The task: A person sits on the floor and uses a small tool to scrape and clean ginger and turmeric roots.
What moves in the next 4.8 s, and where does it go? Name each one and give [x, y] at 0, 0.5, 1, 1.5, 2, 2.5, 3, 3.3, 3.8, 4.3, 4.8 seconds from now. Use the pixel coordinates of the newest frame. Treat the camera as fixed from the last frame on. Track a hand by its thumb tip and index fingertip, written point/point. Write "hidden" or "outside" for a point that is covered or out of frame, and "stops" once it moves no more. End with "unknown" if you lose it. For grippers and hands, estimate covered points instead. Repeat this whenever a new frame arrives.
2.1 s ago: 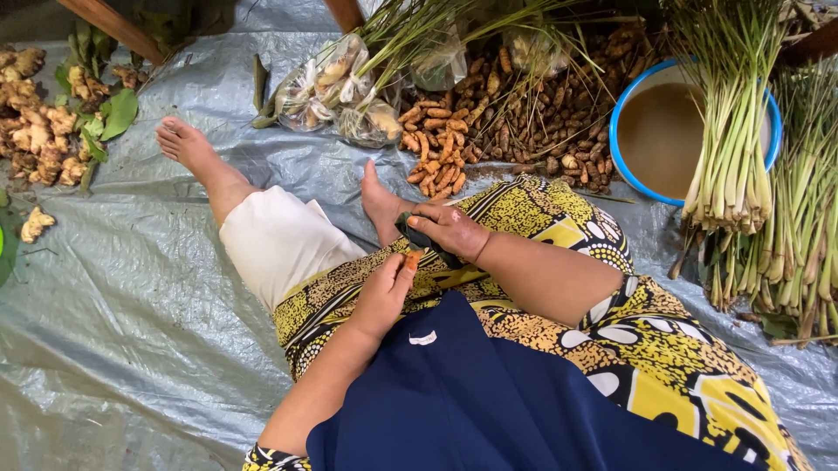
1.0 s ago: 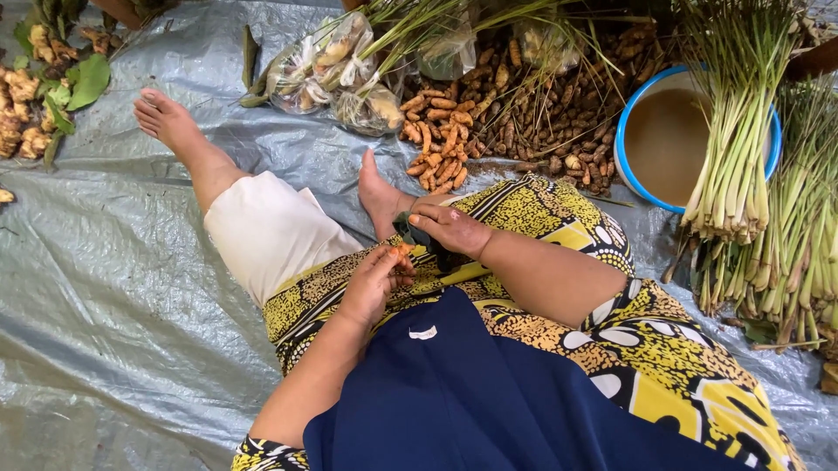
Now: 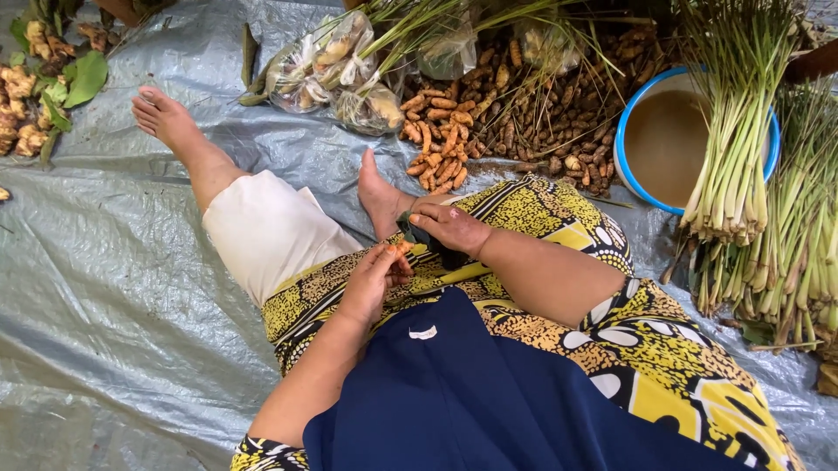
dark green scouring pad: [419, 233] [418, 234] [418, 233] [419, 233] [419, 232] [418, 234] [418, 235] [418, 234] [407, 235] [432, 199] [420, 227]
right hand: [410, 217]/[409, 223] [408, 217]/[408, 224] [411, 215]/[412, 226] [413, 213]/[410, 221] [412, 216]/[411, 217] [415, 216]/[412, 220] [414, 213]/[411, 219] [416, 213]/[412, 221] [402, 246]/[397, 219] [436, 190]/[424, 185] [416, 219]/[408, 210]

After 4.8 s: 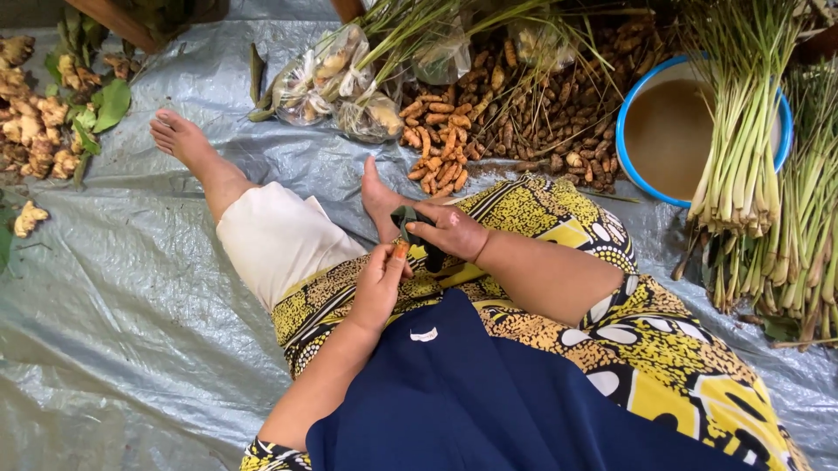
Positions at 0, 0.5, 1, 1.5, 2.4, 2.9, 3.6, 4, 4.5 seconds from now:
small orange turmeric root: [399, 249] [398, 254] [401, 254] [405, 258] [413, 260] stops
left hand: [400, 253]/[406, 256] [398, 253]/[405, 257] [403, 255]/[408, 262] [406, 256]/[412, 267] [416, 262]/[415, 275] stops
right hand: [410, 222]/[403, 213] [407, 239]/[403, 230] [406, 231]/[404, 227] [407, 240]/[407, 232] [413, 243]/[417, 244] [412, 245]/[420, 247] [412, 242]/[420, 242] [413, 243]/[417, 241] [415, 246]/[415, 237]

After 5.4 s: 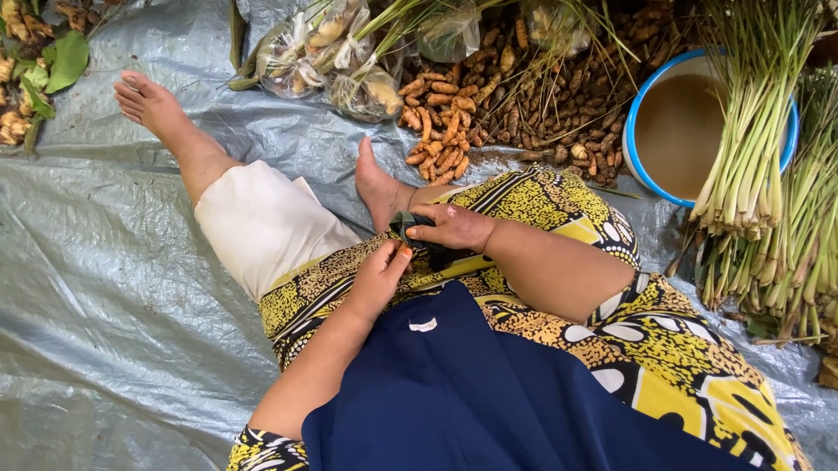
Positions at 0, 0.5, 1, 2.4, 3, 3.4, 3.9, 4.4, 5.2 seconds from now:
right hand: [409, 234]/[409, 230] [410, 233]/[406, 227] [407, 232]/[407, 215] [416, 236]/[411, 228] [414, 238]/[413, 218] [415, 240]/[413, 218] [415, 238]/[417, 216] stops

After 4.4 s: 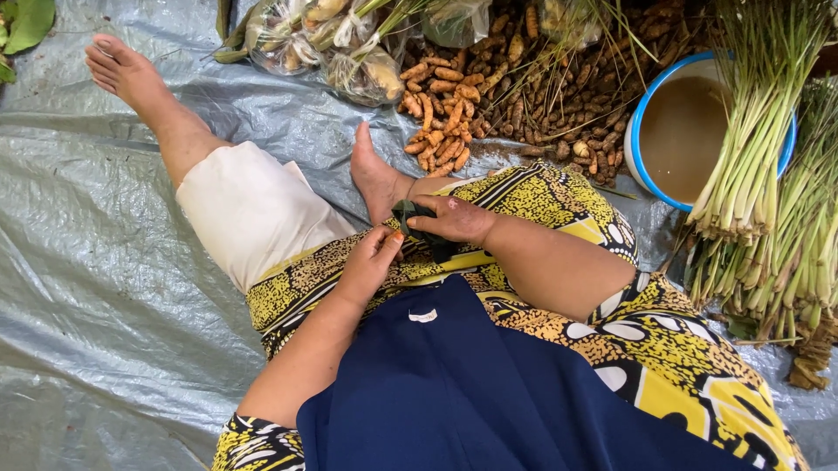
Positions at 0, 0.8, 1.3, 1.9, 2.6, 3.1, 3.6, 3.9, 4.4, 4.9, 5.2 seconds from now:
right hand: [404, 225]/[408, 201] [404, 222]/[410, 199] [405, 222]/[412, 199] [405, 221]/[412, 199] [408, 220]/[412, 200] [404, 222]/[412, 198] [409, 224]/[413, 217] [410, 224]/[415, 221] [410, 221]/[411, 210] stops

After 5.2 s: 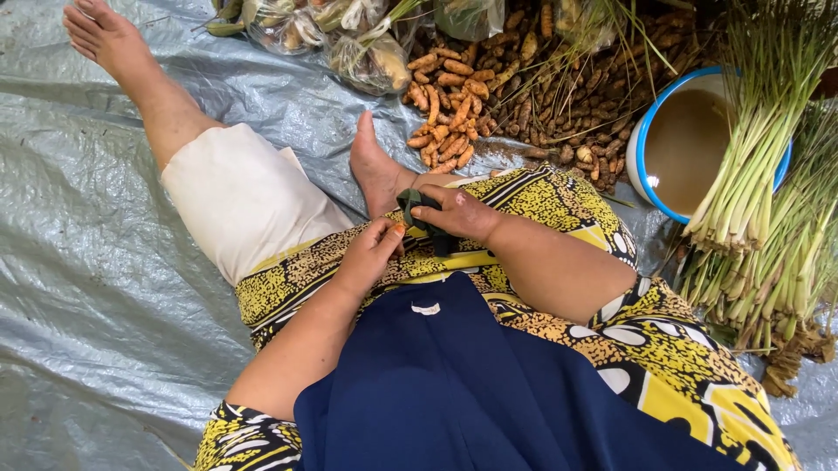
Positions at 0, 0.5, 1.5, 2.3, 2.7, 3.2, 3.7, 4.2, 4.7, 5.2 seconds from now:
small orange turmeric root: [398, 229] [393, 226] [390, 223] [386, 222] [395, 216] [387, 208] [386, 208] [378, 211] [374, 216] [395, 229]
dark green scouring pad: [419, 211] [416, 210] [416, 208] [413, 210] [427, 202] [415, 220] [409, 217] [399, 210] [395, 216] [407, 202]
left hand: [398, 228]/[403, 236] [393, 225]/[400, 228] [389, 221]/[396, 224] [388, 225]/[394, 229] [388, 222]/[394, 228] [376, 217]/[392, 213] [385, 214]/[410, 246] [378, 211]/[390, 235] [374, 213]/[384, 232] [389, 224]/[394, 238]
right hand: [411, 211]/[411, 203] [409, 224]/[405, 205] [408, 214]/[405, 201] [405, 216]/[403, 195] [417, 183]/[417, 168] [408, 219]/[388, 195] [403, 232]/[388, 194] [402, 232]/[385, 199] [399, 237]/[380, 205] [393, 205]/[386, 182]

